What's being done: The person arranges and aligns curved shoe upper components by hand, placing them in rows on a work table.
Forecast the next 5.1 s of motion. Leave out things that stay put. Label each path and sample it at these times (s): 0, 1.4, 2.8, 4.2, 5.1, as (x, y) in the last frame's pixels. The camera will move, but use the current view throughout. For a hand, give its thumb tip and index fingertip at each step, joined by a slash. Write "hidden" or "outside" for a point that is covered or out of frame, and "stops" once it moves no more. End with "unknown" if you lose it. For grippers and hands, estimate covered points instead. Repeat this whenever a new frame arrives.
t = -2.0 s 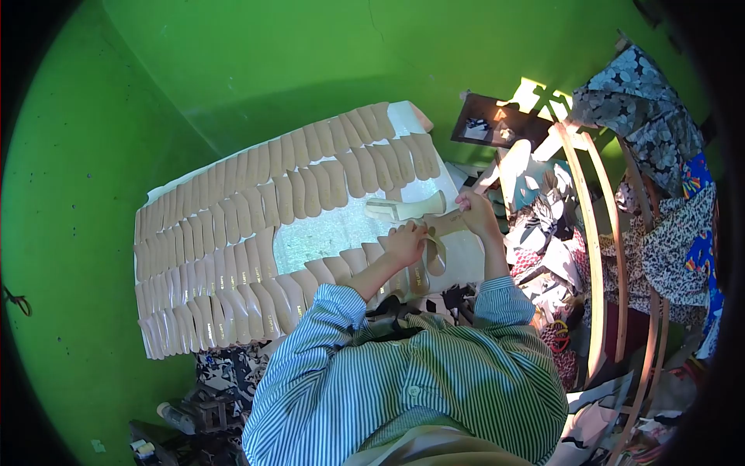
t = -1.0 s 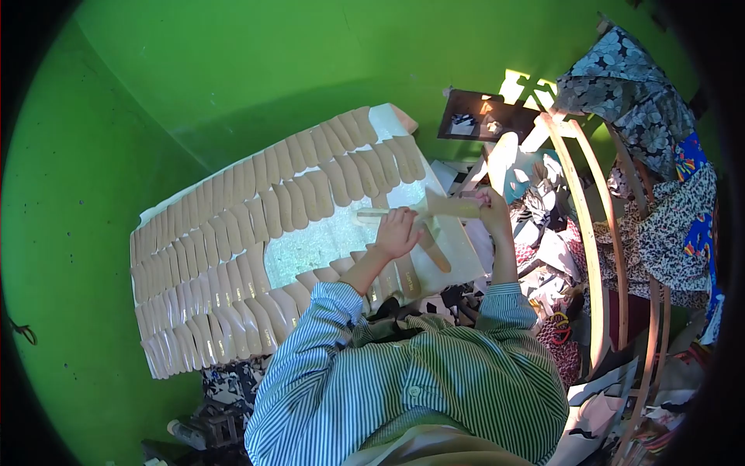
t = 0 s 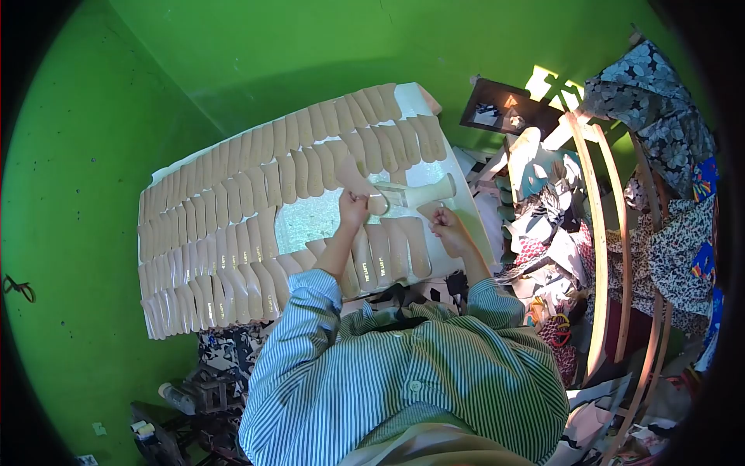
beige insole-shaped piece: (361, 186) (377, 191) (399, 148) (402, 97) (401, 99)
beige insole-shaped piece: (433, 213) (435, 235) stops
left hand: (366, 194)/(363, 186) (383, 199)/(382, 191) (402, 156)/(402, 151) (401, 166)/(401, 162) (396, 212)/(399, 195)
right hand: (429, 225)/(432, 218) (448, 207)/(448, 201) (415, 150)/(415, 149) (411, 103)/(417, 100) (434, 192)/(430, 182)

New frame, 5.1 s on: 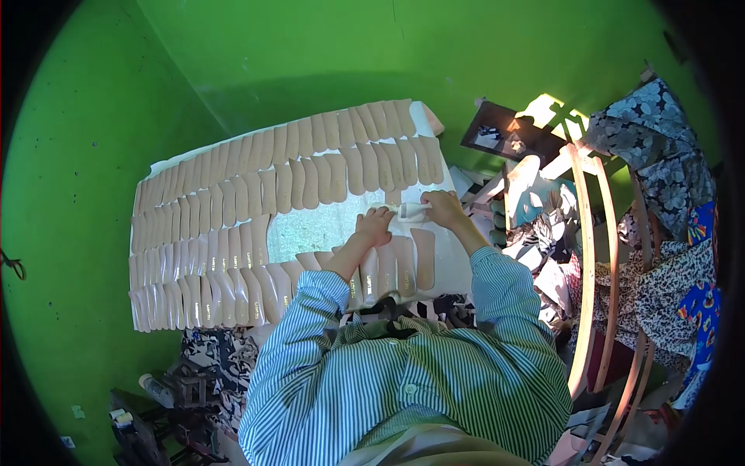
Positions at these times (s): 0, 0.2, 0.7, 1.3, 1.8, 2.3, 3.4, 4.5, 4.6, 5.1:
beige insole piece with pale backing: (412, 212) (405, 213) (353, 200) (284, 220) (270, 236) (266, 238) (256, 234) (260, 241) stops
left hand: (387, 232)/(392, 216) (390, 211)/(392, 206) (349, 215)/(350, 210) (280, 233)/(281, 229) (266, 247)/(263, 245) (265, 250)/(260, 234) (260, 258)/(261, 242) (287, 240)/(291, 232) (304, 240)/(308, 234) (348, 243)/(351, 233)
right hand: (428, 216)/(424, 205) (418, 210)/(418, 204) (406, 218)/(405, 201) (400, 217)/(402, 207) (398, 216)/(399, 208) (398, 212)/(396, 207) (278, 247)/(286, 244) (393, 218)/(387, 211) (395, 216)/(391, 209) (390, 228)/(389, 212)

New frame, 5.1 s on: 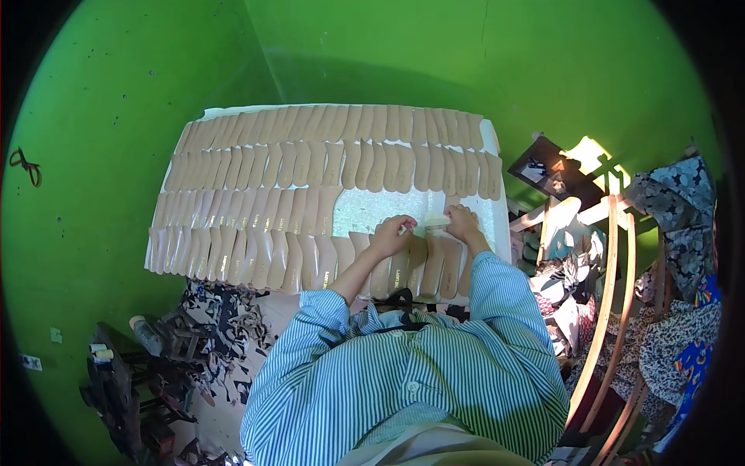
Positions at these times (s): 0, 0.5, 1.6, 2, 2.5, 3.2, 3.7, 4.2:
beige insole piece with pale backing: (432, 221) (440, 218) (391, 216) (349, 206) (309, 212) (307, 213) (309, 213) (349, 204)
beige insole piece with pale backing: hidden hidden hidden (374, 198) (350, 197) (344, 207) (343, 210) hidden
left hand: (408, 232)/(414, 224) (422, 234)/(426, 229) (387, 219)/(388, 216) (342, 211)/(346, 213) (306, 217)/(312, 216) (305, 219)/(311, 217) (308, 219)/(313, 217) (345, 212)/(348, 208)
right hand: (445, 230)/(447, 215) (447, 226)/(447, 216) (391, 216)/(394, 214) (379, 199)/(382, 199) (354, 199)/(357, 199) (349, 210)/(354, 207) (349, 211)/(352, 210) (352, 203)/(353, 208)

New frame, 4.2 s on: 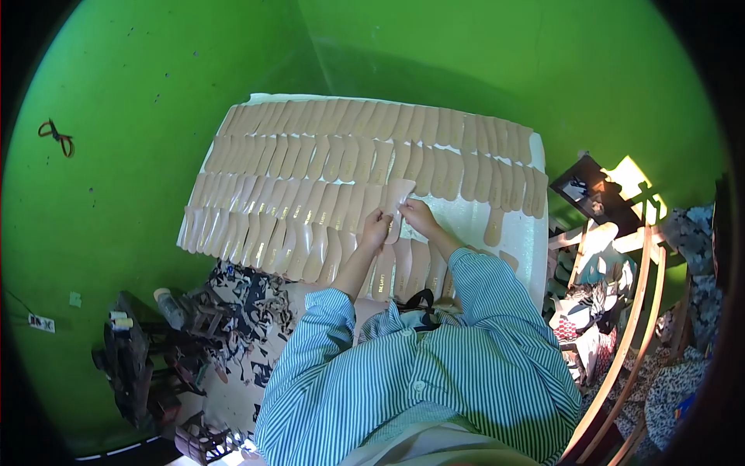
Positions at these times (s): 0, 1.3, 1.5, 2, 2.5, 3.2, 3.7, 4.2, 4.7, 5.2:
beige insole piece with gold lettering: (494, 226) (496, 220) (495, 224) (497, 229) (498, 240) (458, 220) (454, 205) (432, 200) (429, 209) (430, 209)
left hand: (390, 214)/(393, 210) (429, 230)/(430, 215) (465, 237)/(469, 224) (484, 230)/(498, 218) (498, 224)/(489, 232) (430, 202)/(435, 206) (440, 207)/(445, 208) (414, 222)/(413, 213) (413, 253)/(413, 233) (412, 251)/(412, 240)
right hand: (398, 205)/(398, 210) (495, 225)/(503, 220) (496, 226)/(505, 221) (497, 239)/(502, 232) (502, 249)/(503, 237) (463, 226)/(464, 223) (460, 209)/(460, 205) (435, 207)/(436, 204) (433, 217)/(433, 215) (437, 219)/(435, 215)

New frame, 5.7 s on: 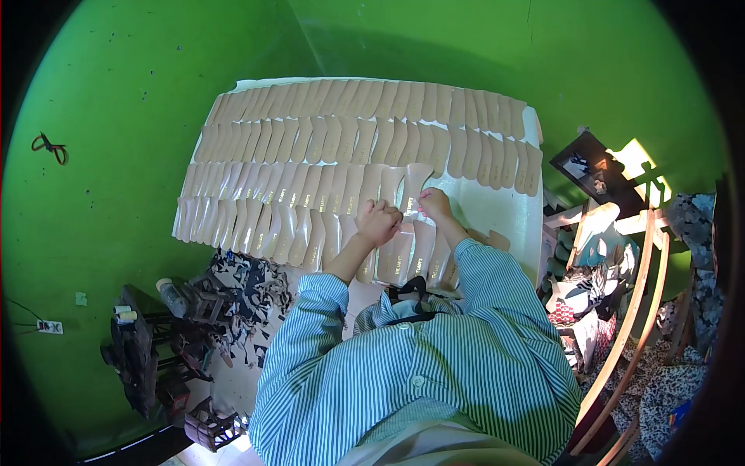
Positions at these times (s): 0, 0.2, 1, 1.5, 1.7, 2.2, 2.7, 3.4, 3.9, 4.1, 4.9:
beige insole piece with pale backing: (391, 186) (391, 186) (391, 186) (391, 186) (391, 186) (391, 186) (381, 194) (400, 179) (396, 185) (393, 187) (371, 186)
left hand: (397, 227)/(396, 224) (397, 227)/(398, 224) (397, 230)/(400, 222) (395, 225)/(399, 221) (394, 224)/(395, 217) (393, 224)/(397, 212) (359, 221)/(361, 213) (378, 228)/(379, 217) (374, 227)/(377, 220) (375, 225)/(379, 218) (356, 219)/(353, 209)
right hand: (420, 200)/(418, 198) (421, 199)/(420, 197) (415, 202)/(419, 197) (414, 202)/(419, 199) (414, 202)/(419, 198) (404, 193)/(409, 192) (386, 205)/(393, 197) (402, 186)/(404, 186) (398, 192)/(401, 189) (396, 202)/(398, 198) (374, 197)/(381, 195)

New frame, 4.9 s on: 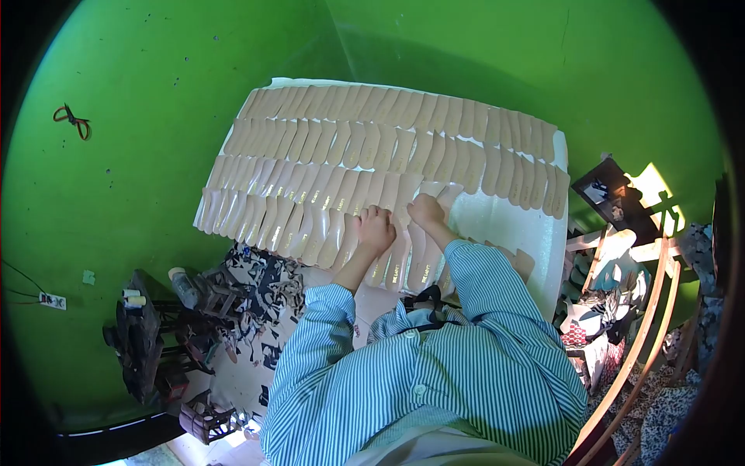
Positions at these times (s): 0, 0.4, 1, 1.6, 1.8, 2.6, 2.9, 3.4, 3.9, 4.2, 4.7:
beige insole-shaped piece: (523, 266) (523, 266) (523, 266) (523, 266) (523, 266) (523, 266) (523, 266) (523, 266) (519, 282) stops
beige insole piece with pale backing: (407, 196) (410, 196) (409, 188) (414, 189) (411, 195) (408, 199) (427, 201) hidden hidden hidden hidden
left hand: (391, 227)/(389, 217) (390, 225)/(391, 220) (392, 211)/(391, 208) (394, 238)/(396, 230) (394, 238)/(396, 231) (394, 235)/(398, 224) (414, 231)/(418, 223) (463, 254)/(472, 239) (477, 296)/(499, 277) (478, 295)/(493, 276) (488, 303)/(503, 289)
right hand: (409, 208)/(415, 206) (406, 206)/(413, 206) (408, 198)/(411, 207) (416, 200)/(416, 202) (412, 206)/(411, 208) (417, 216)/(420, 211) (432, 211)/(438, 209) (503, 243)/(508, 241) (523, 277)/(530, 267) stops

